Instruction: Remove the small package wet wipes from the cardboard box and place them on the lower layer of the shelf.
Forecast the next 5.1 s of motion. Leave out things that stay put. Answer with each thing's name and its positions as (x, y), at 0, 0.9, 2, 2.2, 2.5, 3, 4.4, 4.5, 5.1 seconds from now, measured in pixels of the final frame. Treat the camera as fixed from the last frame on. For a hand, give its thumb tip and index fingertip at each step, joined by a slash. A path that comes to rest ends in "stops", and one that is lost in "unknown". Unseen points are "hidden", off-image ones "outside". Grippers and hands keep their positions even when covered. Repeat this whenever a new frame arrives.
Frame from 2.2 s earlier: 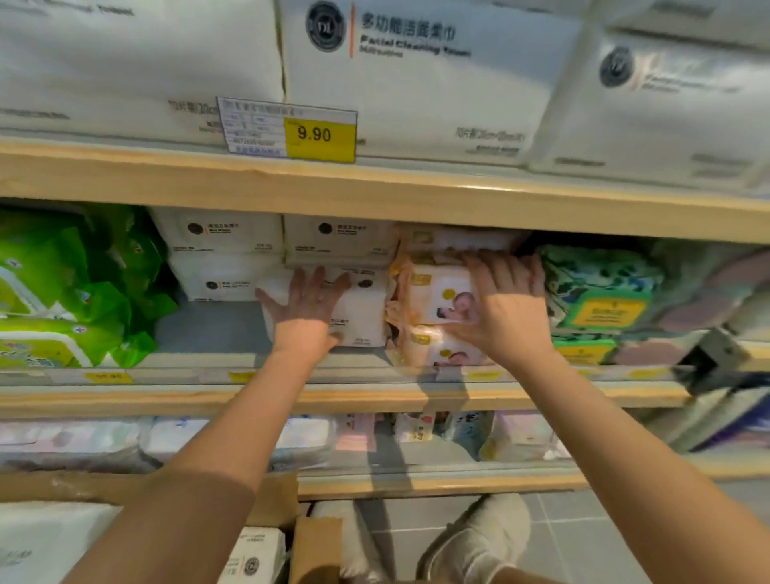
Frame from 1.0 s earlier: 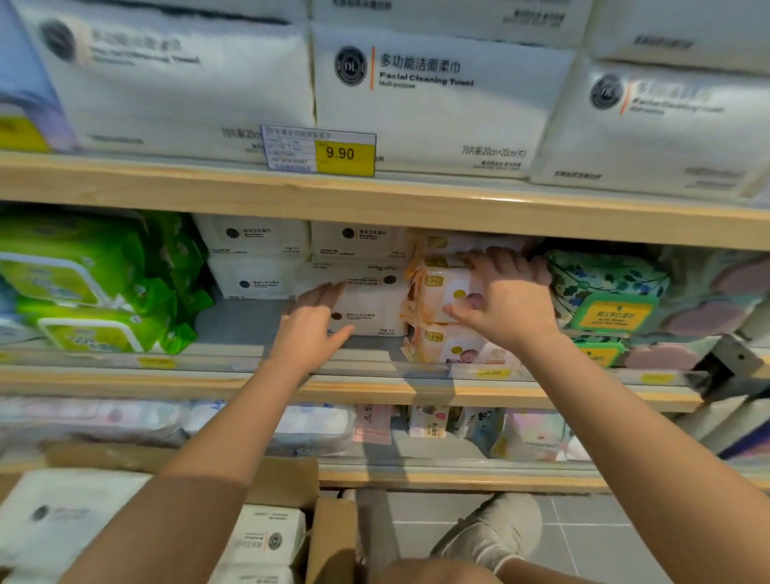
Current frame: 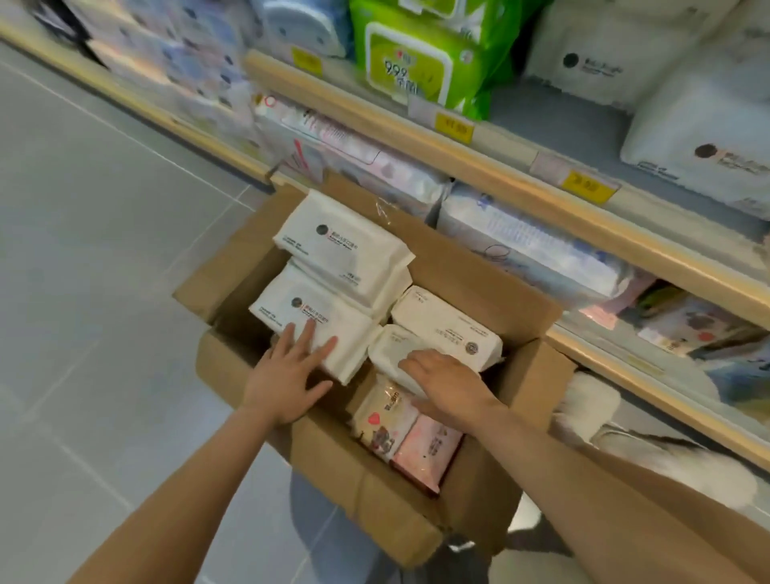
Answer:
small cream cartoon wipes pack: (385, 418) (387, 435) (475, 343) (504, 339) (623, 349) outside outside outside (757, 373)
small cream cartoon wipes pack: hidden hidden (402, 417) (395, 402) (448, 381) (685, 365) (702, 351) (718, 355) (742, 349)
left hand: (333, 377)/(334, 330) (330, 371)/(333, 333) (388, 412)/(397, 383) (383, 396)/(396, 374) (427, 357)/(453, 338) (626, 340)/(685, 326) (656, 365)/(674, 349) (676, 372)/(686, 347) (744, 366)/(733, 366)
right hand: (411, 396)/(399, 360) (391, 401)/(386, 398) (486, 341)/(489, 336) (518, 335)/(512, 324) (648, 353)/(659, 332) outside outside outside outside

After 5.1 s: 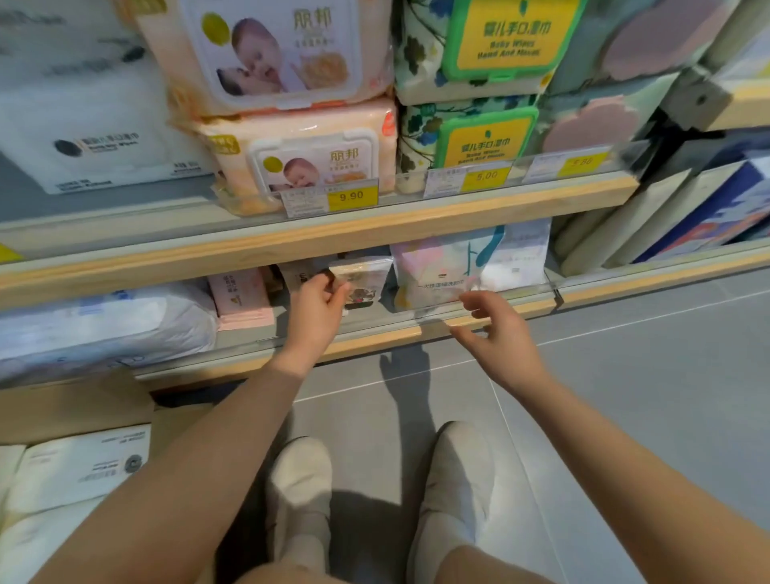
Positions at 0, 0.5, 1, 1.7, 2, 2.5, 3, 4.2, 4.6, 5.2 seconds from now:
small cream cartoon wipes pack: (361, 281) (373, 295) (369, 280) (380, 283) (372, 277) (372, 274) (366, 278) stops
small blue panda wipes pack: hidden hidden hidden hidden hidden hidden hidden outside outside (140, 440)
left hand: (348, 283)/(346, 288) (365, 292)/(363, 311) (319, 317)/(309, 276) (355, 309)/(370, 271) (310, 346)/(304, 295) (320, 336)/(307, 289) (202, 358)/(182, 321) outside outside outside/(80, 548)
right hand: (450, 324)/(457, 295) (407, 340)/(387, 304) (364, 323)/(353, 275) (393, 330)/(392, 285) (374, 327)/(361, 276) (367, 325)/(363, 271) (303, 318)/(298, 247) (119, 561)/(130, 483) (84, 575)/(87, 488) (148, 442)/(158, 428)

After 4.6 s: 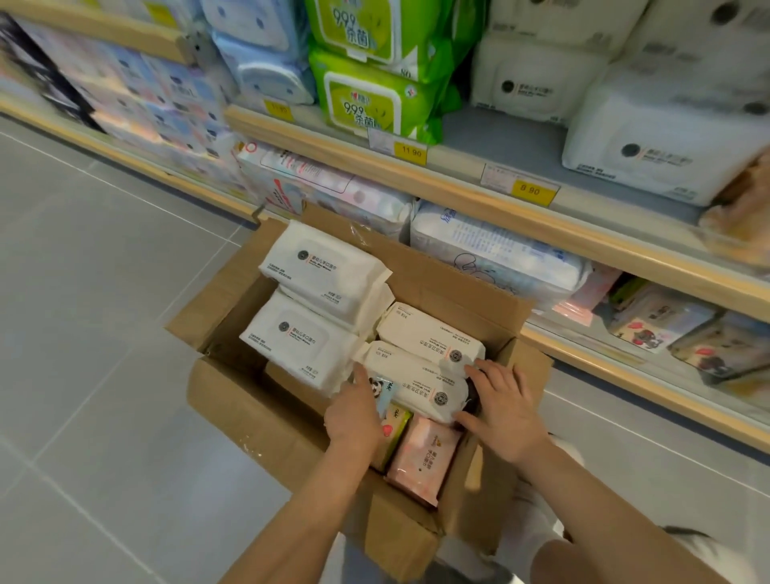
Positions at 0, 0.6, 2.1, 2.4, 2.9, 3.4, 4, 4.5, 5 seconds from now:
small blue panda wipes pack: (378, 395) (520, 355) (741, 364) outside (729, 358) (732, 362) (729, 356) stops
small pink wipes pack: (425, 458) (434, 460) (557, 354) (642, 362) (668, 335) (663, 329) (665, 333) (669, 327) (669, 327)
left hand: (373, 412)/(354, 356) (432, 446)/(431, 386) (529, 356)/(548, 338) (597, 367)/(618, 361) (624, 343)/(644, 338) (634, 327)/(629, 324) (641, 335)/(626, 324) (655, 337)/(638, 320) (478, 330)/(460, 319)
right hand: (451, 408)/(463, 358) (537, 362)/(531, 356) outside/(760, 363) outside outside/(766, 364) (726, 398)/(729, 370) (694, 383)/(704, 353) (721, 388)/(727, 349) (608, 326)/(602, 281)

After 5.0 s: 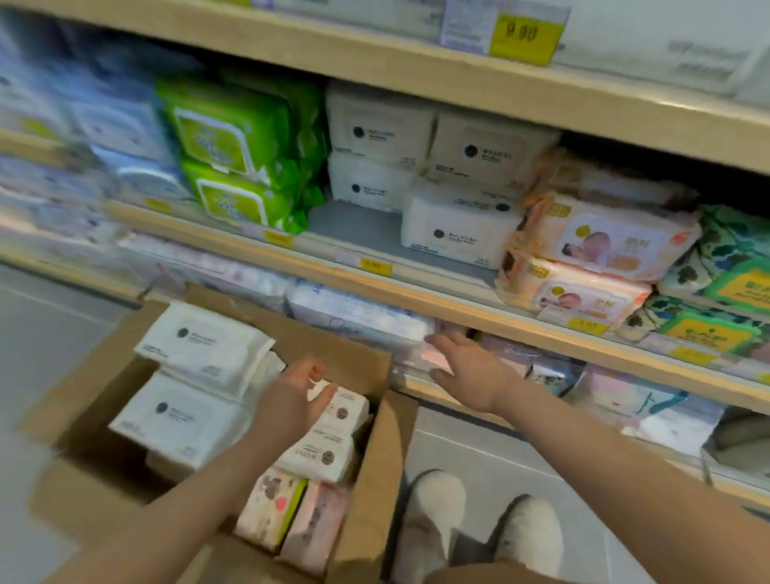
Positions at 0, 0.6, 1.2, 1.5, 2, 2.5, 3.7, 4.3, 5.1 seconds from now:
small pink wipes pack: (315, 525) (310, 519) (309, 515) (292, 455) (353, 415) (349, 411) (474, 367) (451, 346) (451, 334)
small pink wipes pack: hidden hidden hidden (293, 535) (315, 523) (331, 525) (394, 379) (392, 357) (400, 354)
left hand: (335, 384)/(321, 377) (312, 500)/(299, 476) (298, 509)/(310, 506) (285, 460)/(277, 457) (307, 499)/(309, 477) (320, 502)/(325, 501) (372, 383)/(385, 372) (370, 362)/(381, 348) (379, 357)/(392, 344)
right hand: (429, 367)/(425, 332) (350, 463)/(359, 419) (349, 457)/(355, 415) (309, 456)/(323, 433) (361, 421)/(369, 404) (362, 418)/(365, 404) (473, 370)/(472, 360) (458, 372)/(463, 354) (440, 372)/(437, 358)

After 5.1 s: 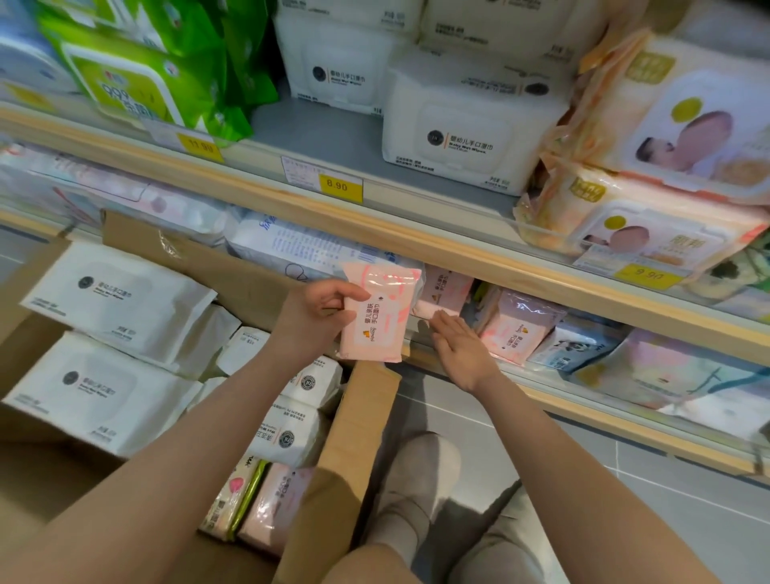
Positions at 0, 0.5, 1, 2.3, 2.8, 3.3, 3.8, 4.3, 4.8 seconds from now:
small pink wipes pack: (378, 312) (456, 320) (447, 301) (442, 307) stops
small cream cartoon wipes pack: (232, 497) (232, 497) (232, 497) (232, 497) (232, 497) (220, 502) (83, 476) (77, 489) (81, 491)
left hand: (350, 316)/(366, 299) (380, 299)/(391, 290) (372, 323)/(380, 270) (205, 485)/(222, 428) (71, 493)/(97, 493) (86, 494)/(104, 484) outside/(39, 472) stops
right hand: (436, 333)/(433, 315) (462, 348)/(458, 331) (457, 320)/(466, 309) (333, 418)/(322, 372) (190, 494)/(159, 463) (241, 518)/(218, 492) (44, 510)/(53, 462) (216, 507)/(176, 466) (238, 505)/(209, 491)

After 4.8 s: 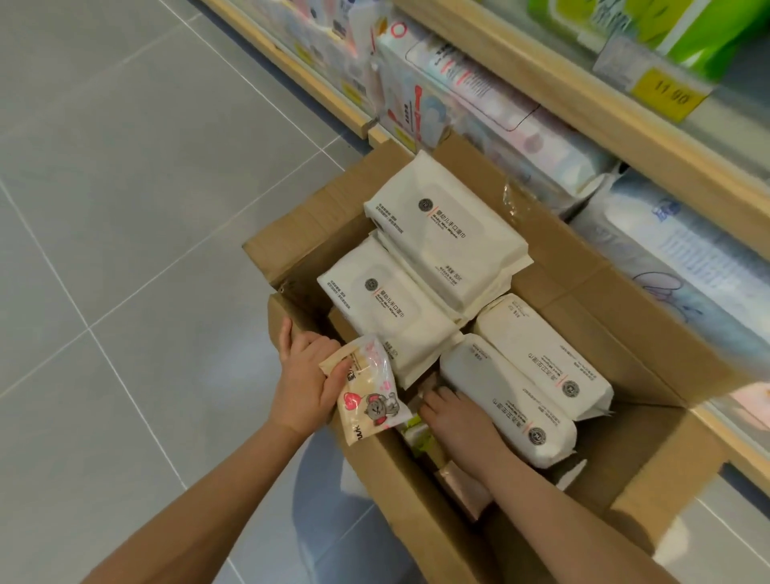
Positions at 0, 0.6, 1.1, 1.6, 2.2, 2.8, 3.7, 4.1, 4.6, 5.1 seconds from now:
small cream cartoon wipes pack: (366, 389) (497, 335) outside (721, 412) outside outside outside outside outside hidden
small green and white wipes pack: (421, 434) (691, 457) outside outside outside outside outside outside outside hidden
left hand: (342, 346)/(343, 362) (545, 336)/(529, 353) outside outside outside outside outside (680, 458)/(668, 407) (369, 412)/(364, 392) (370, 398)/(358, 391)
right hand: (453, 456)/(432, 429) (665, 425)/(707, 432) outside outside outside outside outside outside (487, 455)/(458, 406) (438, 457)/(404, 400)

